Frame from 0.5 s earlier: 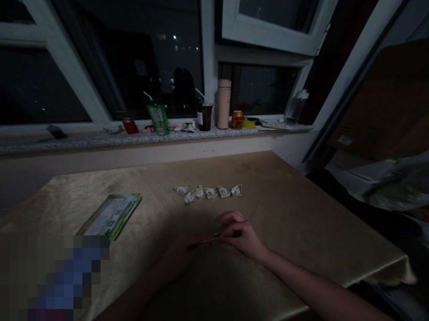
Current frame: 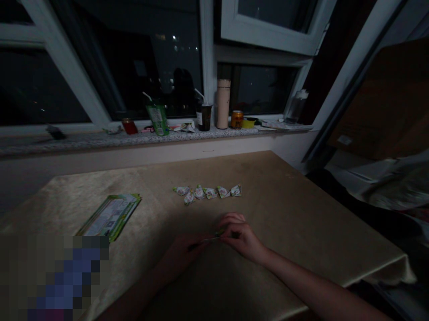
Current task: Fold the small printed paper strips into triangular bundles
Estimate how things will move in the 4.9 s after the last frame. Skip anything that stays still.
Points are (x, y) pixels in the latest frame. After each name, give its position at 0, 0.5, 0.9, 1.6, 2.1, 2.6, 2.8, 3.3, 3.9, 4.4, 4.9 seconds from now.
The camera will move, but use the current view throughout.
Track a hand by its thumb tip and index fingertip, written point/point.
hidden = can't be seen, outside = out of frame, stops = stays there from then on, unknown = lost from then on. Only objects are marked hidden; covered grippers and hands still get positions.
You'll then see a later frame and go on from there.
left hand: (209, 245)/(217, 240) (209, 245)/(217, 240) (208, 245)/(217, 240) (207, 245)/(216, 240) (206, 246)/(211, 234) (206, 246)/(209, 244) (205, 246)/(207, 241) (199, 234)/(203, 232) (195, 229)/(194, 230) (197, 233)/(198, 227) (199, 234)/(202, 230)
right hand: (218, 240)/(223, 243) (219, 239)/(225, 241) (219, 238)/(226, 241) (218, 239)/(220, 230) (219, 236)/(220, 236) (219, 244)/(220, 242) (219, 240)/(223, 241) (217, 238)/(225, 239) stops

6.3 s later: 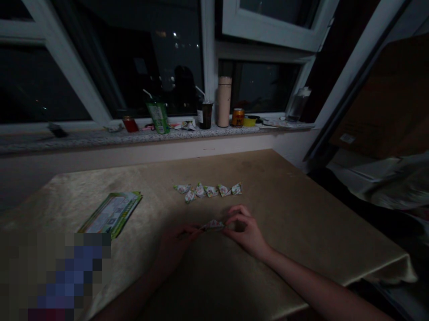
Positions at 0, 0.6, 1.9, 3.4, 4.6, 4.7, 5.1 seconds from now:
left hand: (197, 231)/(199, 234) (197, 229)/(197, 227) (203, 238)/(213, 225) (220, 276)/(223, 232) (207, 256)/(214, 228) (200, 242)/(203, 226) (197, 235)/(195, 234)
right hand: (222, 230)/(226, 226) (223, 229)/(224, 231) (224, 226)/(222, 229) (230, 240)/(219, 232) (227, 250)/(219, 239) stops

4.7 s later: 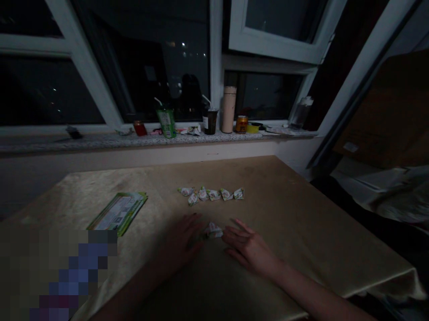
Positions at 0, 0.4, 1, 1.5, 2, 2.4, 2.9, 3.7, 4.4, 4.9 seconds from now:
folded green and white printed paper: (213, 232) (212, 231) (207, 227) stops
left hand: (201, 245)/(205, 229) (199, 237)/(197, 236) (196, 233)/(196, 227) (192, 230)/(191, 229) (192, 234)/(197, 232) (203, 252)/(208, 238) (199, 260)/(210, 237) (202, 256)/(199, 237) (202, 261)/(200, 236) (207, 259)/(205, 234)
right hand: (228, 253)/(220, 241) (227, 252)/(220, 240) (214, 256)/(203, 238) (213, 264)/(203, 235) (212, 264)/(203, 236) (210, 262)/(202, 235) (210, 266)/(202, 235) stops

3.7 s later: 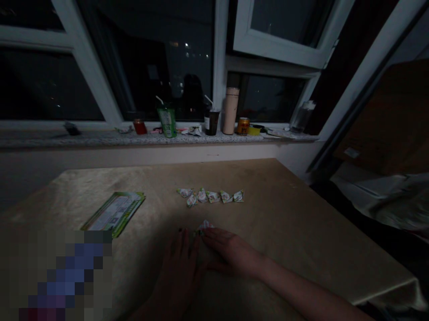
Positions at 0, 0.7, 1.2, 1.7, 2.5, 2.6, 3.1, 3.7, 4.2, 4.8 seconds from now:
left hand: (200, 260)/(197, 240) (200, 265)/(198, 239) (204, 263)/(203, 238) (202, 256)/(200, 234) (196, 240)/(200, 233) (195, 239)/(199, 236) (198, 237)/(201, 235) (205, 238)/(207, 217) (209, 236)/(211, 220) (200, 228)/(207, 218)
right hand: (207, 273)/(200, 238) (208, 272)/(200, 239) (208, 271)/(200, 238) (208, 270)/(201, 238) (210, 265)/(201, 240) (213, 260)/(201, 241) (216, 235)/(215, 230) (212, 225)/(209, 221) (206, 231)/(206, 216) (208, 227)/(203, 217)

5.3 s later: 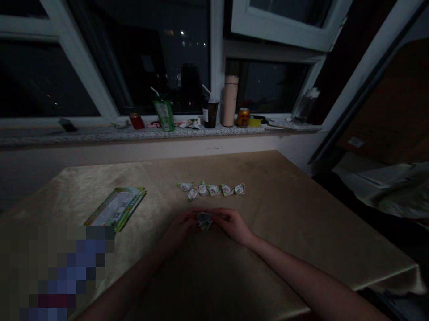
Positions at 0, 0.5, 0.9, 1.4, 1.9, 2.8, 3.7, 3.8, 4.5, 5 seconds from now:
folded green and white printed paper: (205, 221) (206, 220) (208, 222) (213, 226) (215, 229) (217, 227) (216, 225) (214, 224) (216, 222) (217, 221)
left hand: (200, 221)/(206, 213) (200, 222)/(208, 217) (209, 227)/(203, 221) (209, 222)/(211, 230) (209, 222)/(212, 227) (216, 262)/(220, 226) (217, 269)/(222, 234) (216, 269)/(220, 233) (216, 272)/(215, 228) (214, 265)/(222, 229)
right hand: (211, 218)/(204, 214) (212, 221)/(211, 221) (210, 221)/(213, 213) (213, 213)/(215, 220) (210, 217)/(214, 222) (220, 235)/(212, 219) (219, 247)/(210, 222) (218, 246)/(210, 223) (227, 245)/(220, 229) (225, 243)/(219, 229)

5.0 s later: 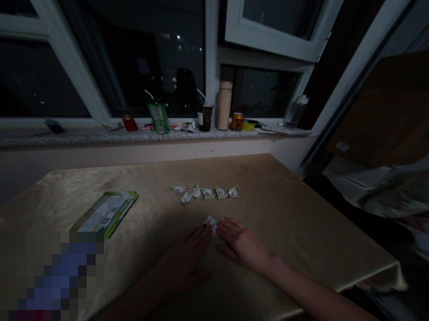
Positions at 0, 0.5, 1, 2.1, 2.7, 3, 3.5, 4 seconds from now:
left hand: (208, 271)/(216, 233) (204, 256)/(211, 225) (212, 260)/(214, 225) (198, 272)/(202, 232) (202, 241)/(205, 237) (200, 239)/(204, 241) (201, 234)/(201, 233) (201, 233)/(202, 231)
right hand: (219, 248)/(213, 233) (218, 253)/(208, 237) (218, 257)/(207, 241) (215, 251)/(206, 241) (211, 250)/(208, 242) (206, 246)/(207, 240) (204, 232)/(206, 236) (213, 234)/(215, 230)

